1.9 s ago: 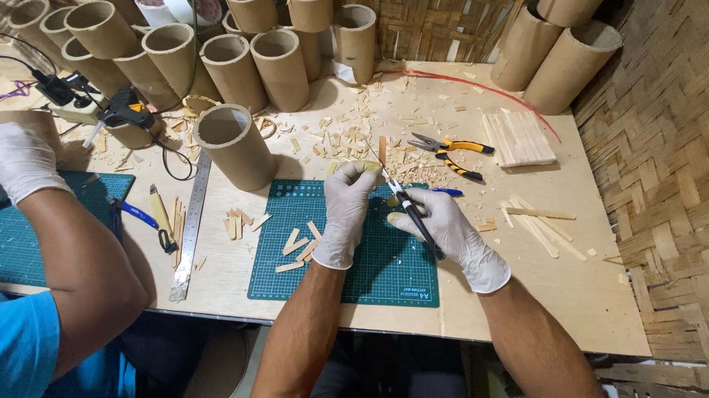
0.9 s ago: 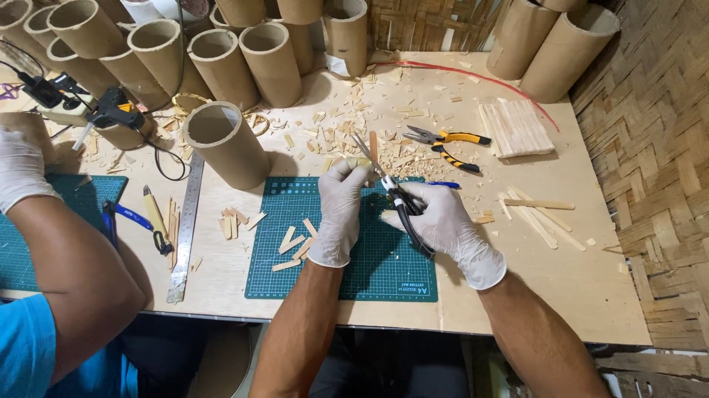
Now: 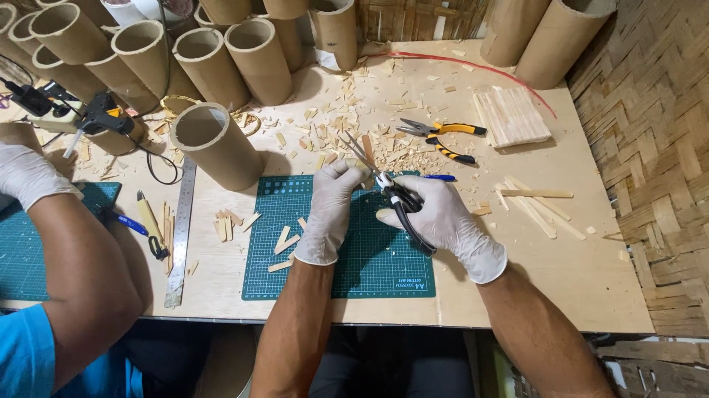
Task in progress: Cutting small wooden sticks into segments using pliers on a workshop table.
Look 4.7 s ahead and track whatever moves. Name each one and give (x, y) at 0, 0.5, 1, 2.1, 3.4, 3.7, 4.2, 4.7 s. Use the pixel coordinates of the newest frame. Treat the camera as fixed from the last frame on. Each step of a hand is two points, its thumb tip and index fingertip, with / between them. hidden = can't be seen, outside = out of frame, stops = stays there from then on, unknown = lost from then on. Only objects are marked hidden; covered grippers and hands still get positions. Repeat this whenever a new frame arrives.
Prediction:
black and white scissors: (391, 193) (389, 193) (390, 190) (425, 156) (387, 187) stops
short brownish wooden stick piece: (368, 149) (366, 149) (363, 146) (399, 174) (347, 147) (351, 145) stops
left hand: (373, 171)/(369, 175) (371, 169)/(368, 175) (373, 166)/(368, 168) (403, 182)/(404, 176) (352, 147)/(351, 153) (357, 149)/(357, 154) (363, 151)/(364, 157) (365, 153)/(366, 159)
right hand: (376, 218)/(385, 190) (381, 216)/(384, 186) (371, 222)/(387, 165) (397, 181)/(410, 154) (375, 214)/(376, 187) (369, 209)/(373, 179) (374, 209)/(377, 184) (375, 210)/(378, 194)

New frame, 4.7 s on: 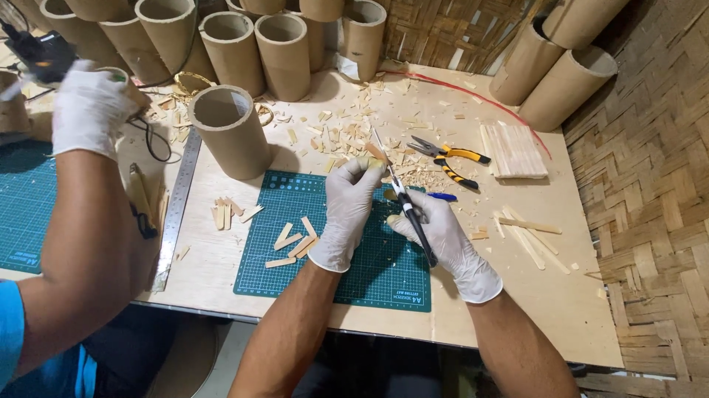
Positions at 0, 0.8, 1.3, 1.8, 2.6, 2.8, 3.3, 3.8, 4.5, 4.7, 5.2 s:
black and white scissors: (402, 197) (400, 198) (399, 199) (399, 194) (421, 199) (421, 200) (421, 202) (420, 201) (420, 205) (420, 204) (427, 194)
left hand: (386, 163)/(386, 169) (388, 167)/(389, 175) (388, 171)/(390, 176) (390, 168)/(390, 170) (395, 170)/(394, 172) (395, 173)/(395, 174) (394, 177)/(397, 179) (390, 178)/(394, 179) (392, 179)/(396, 179) (392, 176)/(393, 177) (385, 159)/(383, 161)
right hand: (386, 220)/(389, 205) (382, 217)/(394, 199) (389, 216)/(392, 192) (394, 212)/(397, 186) (406, 221)/(398, 197) (413, 228)/(405, 207) (411, 228)/(406, 215) (410, 228)/(405, 217) (406, 227)/(403, 211) (406, 227)/(403, 208) (413, 218)/(412, 191)

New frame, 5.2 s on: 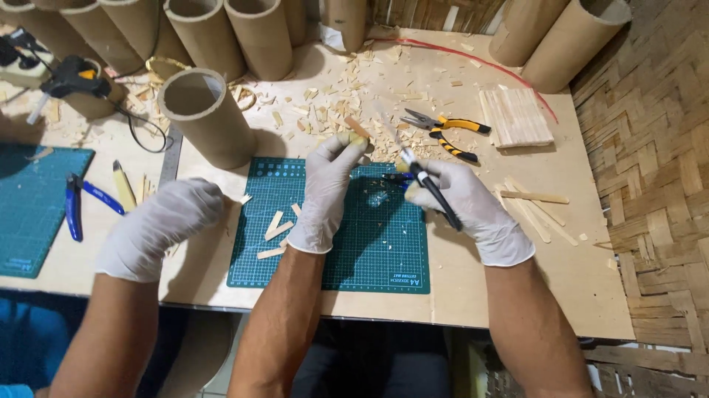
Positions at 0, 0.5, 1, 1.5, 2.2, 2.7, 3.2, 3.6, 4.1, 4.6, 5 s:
black and white scissors: (418, 171) (445, 141) (457, 135) (447, 141) (459, 133) (451, 130) (451, 127) (436, 142) (416, 153) (418, 159) (422, 170)
short brownish wooden stick piece: (357, 127) (412, 168) (418, 172) (411, 170) (383, 143) (296, 172) (224, 195) stops
short pale wooden stick piece: (271, 253) (271, 253) (271, 253) (271, 253) (271, 253) (271, 253) (271, 253) (271, 252) (261, 255) (247, 259) (235, 259)
left hand: (370, 137)/(368, 140) (417, 186)/(419, 184) (426, 179)/(424, 174) (415, 175)/(417, 172) (385, 158)/(386, 156) (201, 203)/(205, 205) (202, 205)/(201, 197) (266, 247)/(265, 239) (262, 249)/(263, 247) (245, 255)/(245, 255) (242, 253)/(246, 255)
right hand: (403, 199)/(402, 169) (410, 168)/(428, 146) (419, 159)/(436, 129) (412, 159)/(432, 129) (423, 157)/(441, 146) (419, 150)/(438, 129) (421, 150)/(437, 129) (407, 157)/(428, 139) (394, 170)/(407, 150) (407, 168)/(411, 154) (411, 177)/(411, 160)

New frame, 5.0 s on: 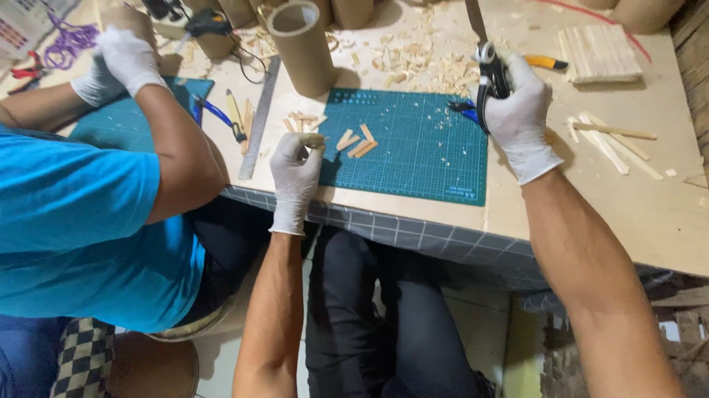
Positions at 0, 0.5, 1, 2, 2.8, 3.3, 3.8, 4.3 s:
black and white scissors: (487, 64) (477, 65) (483, 61) (527, 50) (502, 69) (473, 96) (467, 96) (469, 101)
short pale wooden stick piece: (315, 140) (314, 143) (329, 120) (485, 74) (475, 94) (430, 32) (429, 39) (435, 38)
left hand: (319, 143)/(323, 142) (322, 140)/(303, 126) (340, 118)/(323, 118) (486, 86)/(488, 82) (479, 104)/(482, 102) (436, 36)/(436, 43) (442, 45)/(438, 52) (444, 48)/(440, 56)
right hand: (477, 73)/(478, 53) (472, 84)/(476, 59) (461, 77)/(475, 53) (491, 69)/(513, 40) (472, 86)/(491, 61) (453, 114)/(460, 91) (445, 118)/(450, 97) (448, 117)/(452, 99)

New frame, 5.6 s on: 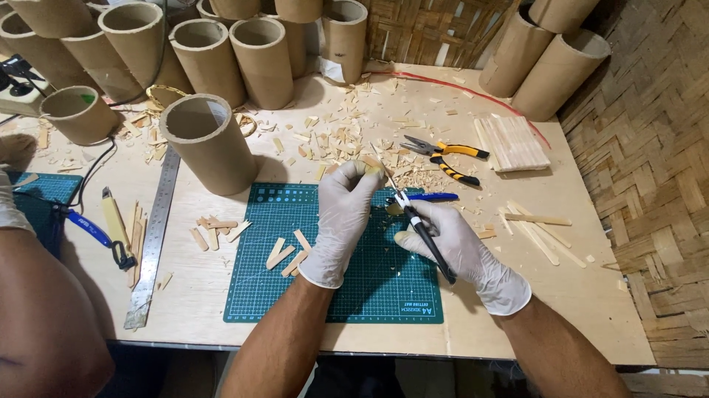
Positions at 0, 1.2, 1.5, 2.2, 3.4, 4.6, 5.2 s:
black and white scissors: (412, 216) (414, 215) (413, 214) (410, 212) (451, 176) (419, 203) (417, 209)
short pale wooden stick piece: (373, 164) (376, 164) (376, 164) (376, 163) (422, 194) (387, 158) (392, 155)
left hand: (389, 168)/(389, 176) (391, 170)/(391, 178) (390, 171)/(391, 177) (391, 167)/(392, 174) (423, 207)/(426, 203) (388, 170)/(388, 177) (397, 171)/(397, 178)
right hand: (394, 237)/(392, 212) (394, 236)/(393, 211) (395, 236)/(395, 214) (390, 234)/(396, 213) (418, 199)/(431, 167) (401, 230)/(403, 211) (402, 231)/(398, 199)

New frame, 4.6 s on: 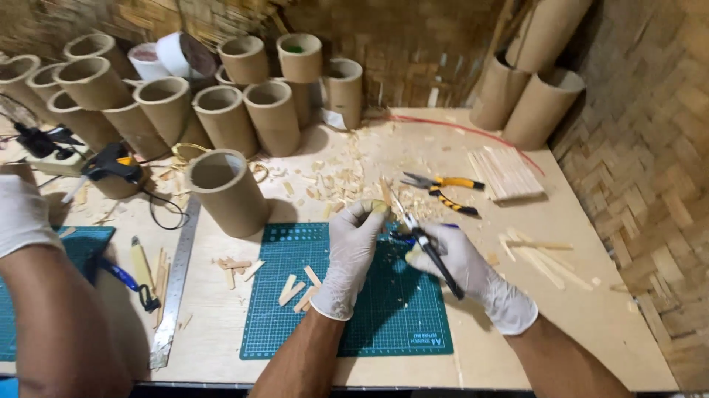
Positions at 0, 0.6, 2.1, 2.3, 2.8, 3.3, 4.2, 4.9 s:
black and white scissors: (419, 234) (418, 241) (413, 240) (410, 240) (464, 200) (472, 194) (472, 198) (462, 202)
short pale wooden stick piece: (385, 195) (389, 193) (392, 196) (388, 193) (420, 214) (435, 228) (432, 230) (432, 234)
left hand: (388, 206)/(388, 212) (395, 207)/(395, 213) (396, 210)/(397, 215) (396, 207)/(396, 211) (417, 228)/(421, 231) (426, 238)/(430, 232) stops
right hand: (404, 261)/(405, 243) (405, 263)/(400, 232) (395, 265)/(400, 235) (386, 269)/(404, 224) (432, 216)/(449, 192) (439, 217)/(458, 190) (439, 221)/(457, 194) (426, 223)/(443, 195)

